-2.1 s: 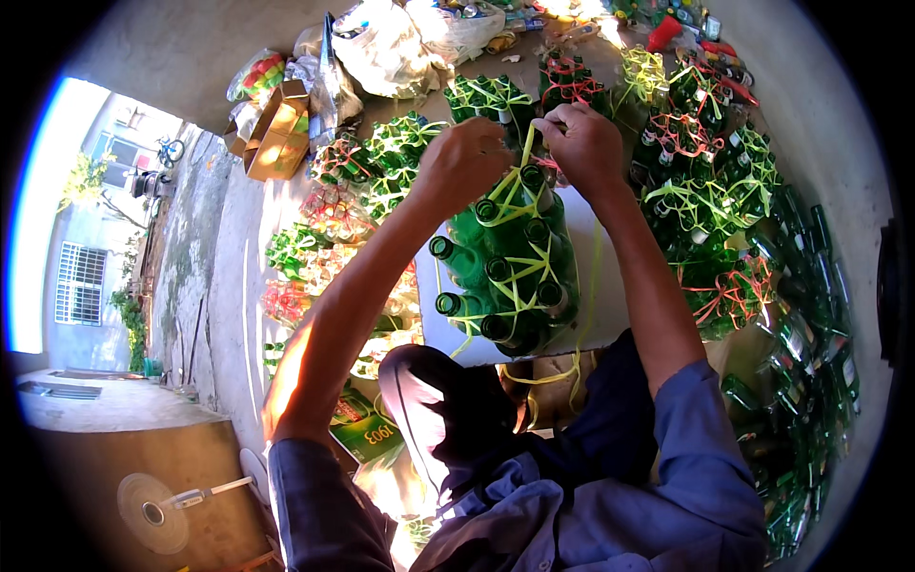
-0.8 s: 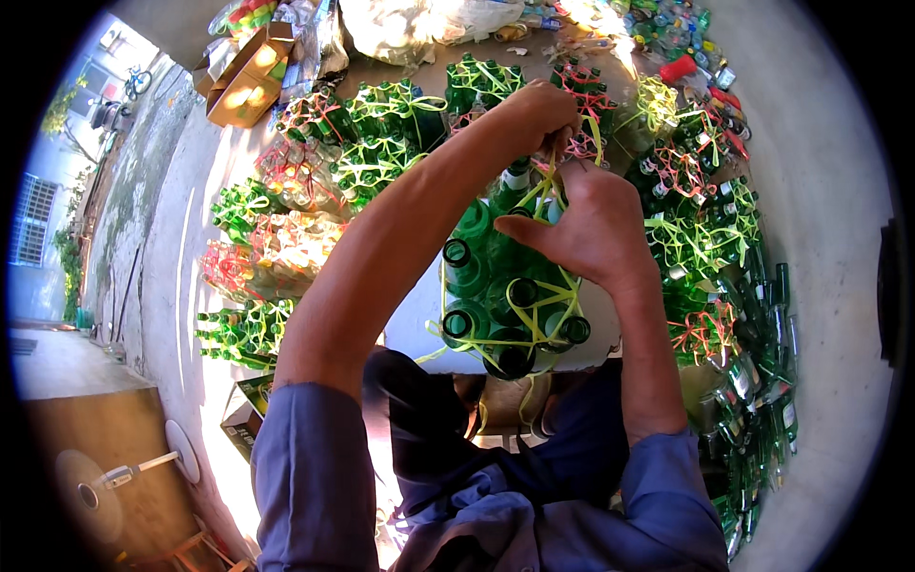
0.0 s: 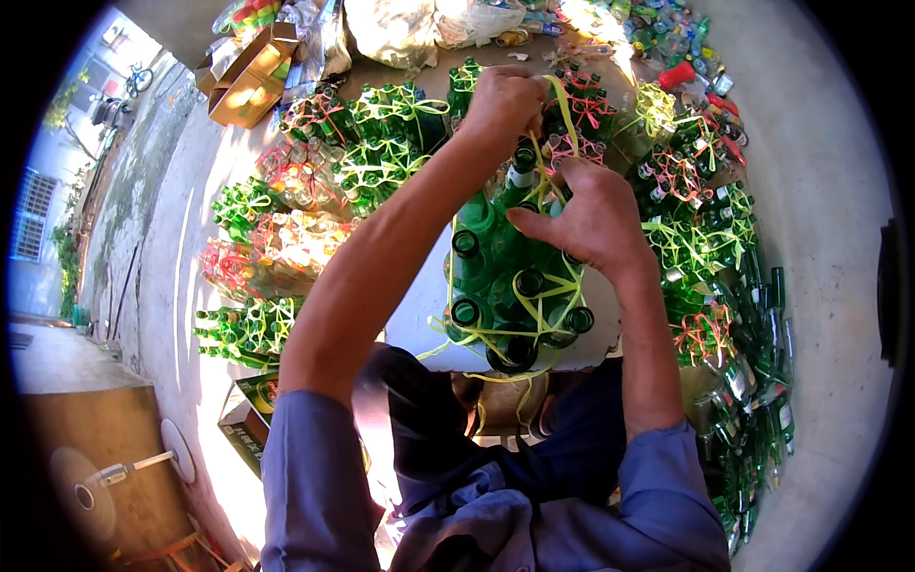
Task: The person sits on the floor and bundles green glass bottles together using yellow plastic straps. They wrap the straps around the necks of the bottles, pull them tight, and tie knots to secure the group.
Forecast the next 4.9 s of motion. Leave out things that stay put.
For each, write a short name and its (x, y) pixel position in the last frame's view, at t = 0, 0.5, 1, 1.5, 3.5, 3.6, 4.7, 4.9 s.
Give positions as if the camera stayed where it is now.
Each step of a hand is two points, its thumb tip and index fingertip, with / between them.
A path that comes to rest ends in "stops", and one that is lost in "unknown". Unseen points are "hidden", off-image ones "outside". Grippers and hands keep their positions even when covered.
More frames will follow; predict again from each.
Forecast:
yellow plastic strap: (543, 129) (481, 143) (473, 169) (481, 179) (479, 167) (480, 166) (499, 172) (518, 168)
left hand: (547, 100)/(539, 107) (462, 135)/(468, 149) (485, 161)/(497, 163) (498, 176)/(505, 177) (479, 147)/(485, 143) (480, 148)/(485, 144) (499, 158)/(504, 156) (500, 153)/(503, 151)
right hand: (518, 217)/(561, 186) (514, 220)/(555, 180) (512, 216)/(525, 202) (513, 201)/(509, 189) (509, 171)/(520, 156) (509, 170)/(520, 155) (538, 207)/(531, 164) (534, 205)/(532, 153)

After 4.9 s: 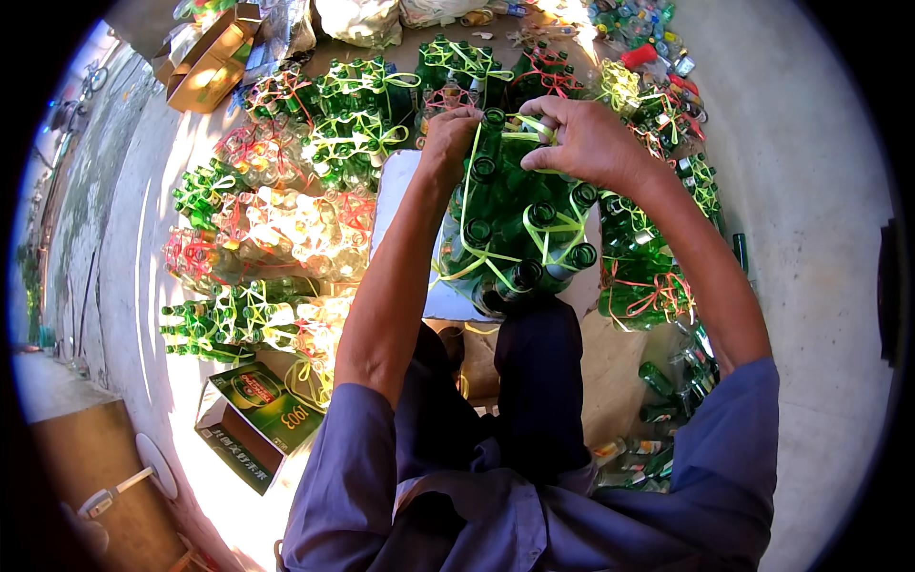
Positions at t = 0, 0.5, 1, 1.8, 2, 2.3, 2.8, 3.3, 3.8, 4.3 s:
yellow plastic strap: (508, 132) (523, 124) (523, 115) (510, 106) (500, 100) (493, 103) (479, 114) (472, 109) (479, 98) (461, 111)
left hand: (486, 119)/(489, 118) (494, 108)/(505, 108) (503, 95)/(505, 88) (498, 100)/(493, 91) (478, 98)/(471, 86) (471, 102)/(462, 91) (459, 100)/(449, 92) (448, 102)/(448, 91) (441, 91)/(459, 81) (445, 118)/(442, 120)
right hand: (530, 163)/(526, 116) (533, 165)/(559, 123) (534, 162)/(561, 150) (514, 234)/(540, 212) (522, 233)/(531, 196) (524, 230)/(536, 198) (531, 223)/(538, 197) (516, 166)/(521, 101) (517, 167)/(523, 107) (516, 166)/(521, 113)

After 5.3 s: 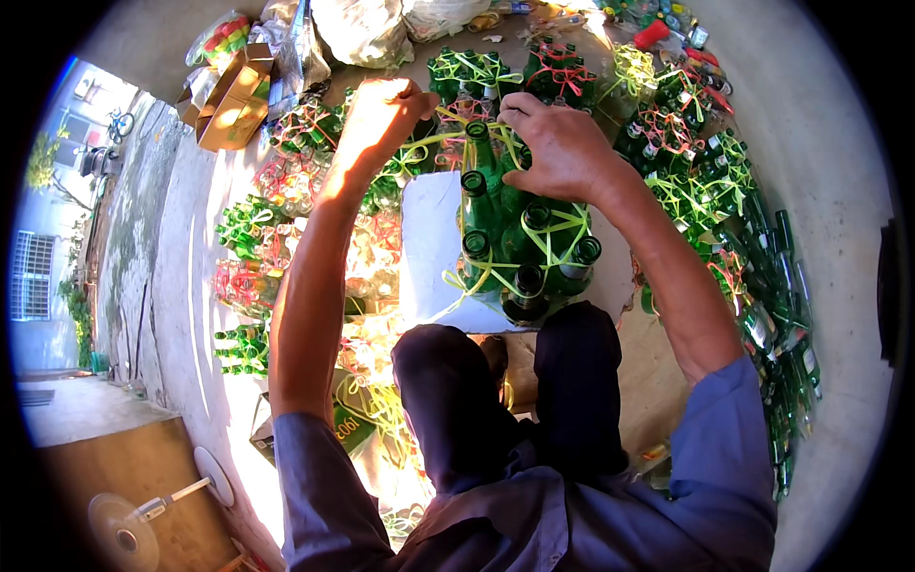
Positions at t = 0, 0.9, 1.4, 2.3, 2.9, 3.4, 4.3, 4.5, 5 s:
yellow plastic strap: (452, 120) (465, 99) (476, 118) (470, 150) (467, 147) (467, 151) (461, 171) stops
left hand: (439, 96)/(422, 114) (439, 58)/(439, 65) (457, 63)/(454, 72) (434, 155)/(446, 178) (433, 160)/(439, 155) (442, 181)/(438, 178) (459, 179)/(454, 195) (462, 185)/(456, 203) (467, 184)/(461, 205)
right hand: (516, 175)/(511, 120) (505, 174)/(506, 118) (501, 173)/(504, 116) (488, 167)/(497, 132) (501, 167)/(495, 135) (499, 167)/(483, 112) (501, 167)/(499, 121) (499, 173)/(504, 122) (478, 169)/(505, 148)

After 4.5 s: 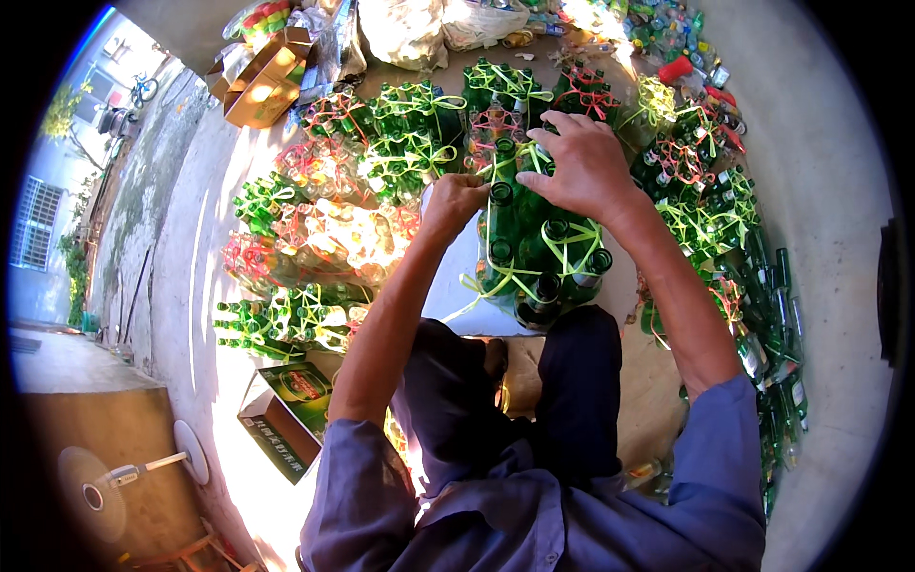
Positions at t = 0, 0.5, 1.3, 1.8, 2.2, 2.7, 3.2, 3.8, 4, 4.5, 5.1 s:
yellow plastic strap: (492, 177) (495, 175) (505, 164) (505, 164) (506, 160) (507, 155) (426, 133) (379, 293) (433, 244) (502, 167) (497, 171)
left hand: (490, 186)/(482, 203) (497, 185)/(487, 204) (497, 175)/(496, 175) (490, 162)/(491, 159) (491, 161)/(496, 151) (481, 141)/(485, 135) (312, 127)/(312, 130) (230, 304)/(226, 315) (302, 229)/(294, 215) (486, 196)/(487, 183) (488, 188)/(483, 207)
right hand: (530, 177)/(540, 131) (510, 172)/(536, 156) (538, 153)/(518, 132) (539, 153)/(520, 135) (537, 151)/(520, 133) (532, 153)/(517, 138) (539, 152)/(527, 143) (543, 146)/(528, 143) (536, 144)/(521, 142) (544, 141)/(530, 140) (543, 139)/(528, 135)

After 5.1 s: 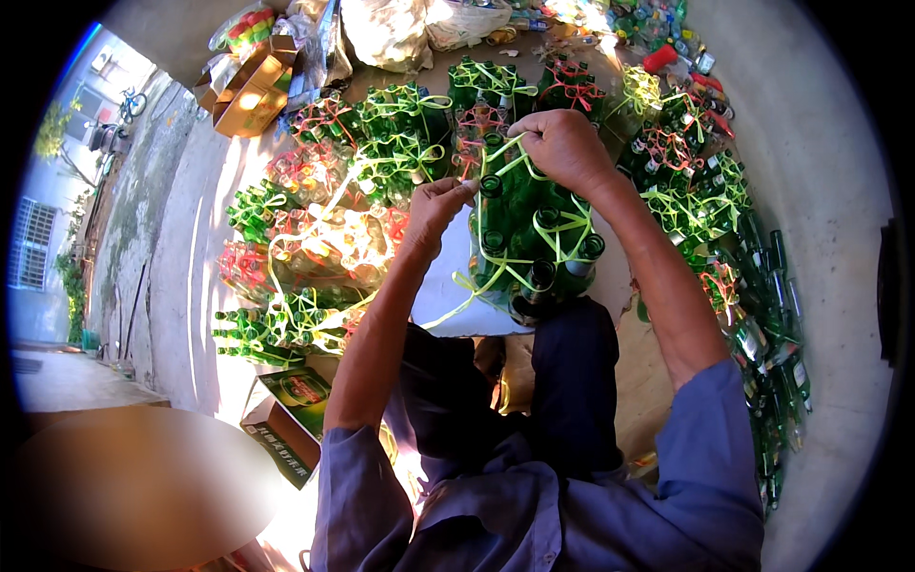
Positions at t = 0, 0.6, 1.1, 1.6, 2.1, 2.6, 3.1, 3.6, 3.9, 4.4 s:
yellow plastic strap: (483, 166) (493, 164) (495, 161) (500, 162) (489, 172) (485, 171) (478, 175) (467, 177) (466, 193) (472, 199)
left hand: (476, 183)/(472, 202) (489, 174)/(485, 191) (488, 169)/(487, 181) (486, 170)/(485, 168) (457, 175)/(446, 177) (450, 174)/(439, 176) (441, 168)/(434, 156) (423, 168)/(416, 164) (452, 182)/(442, 168) (464, 199)/(466, 196)
right hand: (527, 132)/(512, 129) (541, 138)/(525, 133) (561, 154)/(551, 144) (564, 177)/(569, 174) (564, 182)/(573, 180) (536, 129)/(547, 109) (486, 157)/(513, 125) (491, 162)/(511, 131) stops

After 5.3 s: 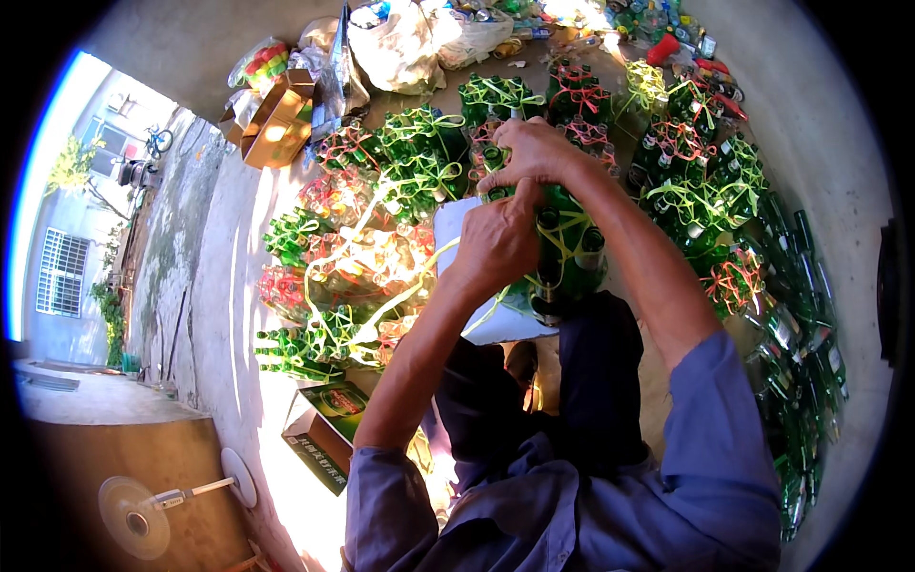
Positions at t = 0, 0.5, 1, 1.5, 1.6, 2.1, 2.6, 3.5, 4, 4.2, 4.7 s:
yellow plastic strap: (486, 207) (494, 221) (487, 230) (497, 231) (498, 229) (507, 231) (511, 231) (514, 221) (504, 227) (499, 230) (488, 232)
left hand: (524, 219)/(534, 197) (495, 223)/(494, 215) (480, 238)/(476, 220) (495, 233)/(496, 235) (497, 231)/(497, 237) (504, 230)/(499, 242) (511, 233)/(506, 242) (512, 226)/(505, 237) (482, 228)/(474, 233) (471, 230)/(461, 234) (459, 229)/(451, 229)
right hand: (488, 192)/(503, 143) (501, 189)/(503, 145) (503, 189)/(503, 149) (507, 187)/(503, 148) (510, 187)/(505, 149) (521, 220)/(521, 154) (522, 215)/(526, 171) (571, 195)/(567, 178) (580, 242)/(573, 233) (582, 222)/(574, 209) (491, 208)/(497, 142)

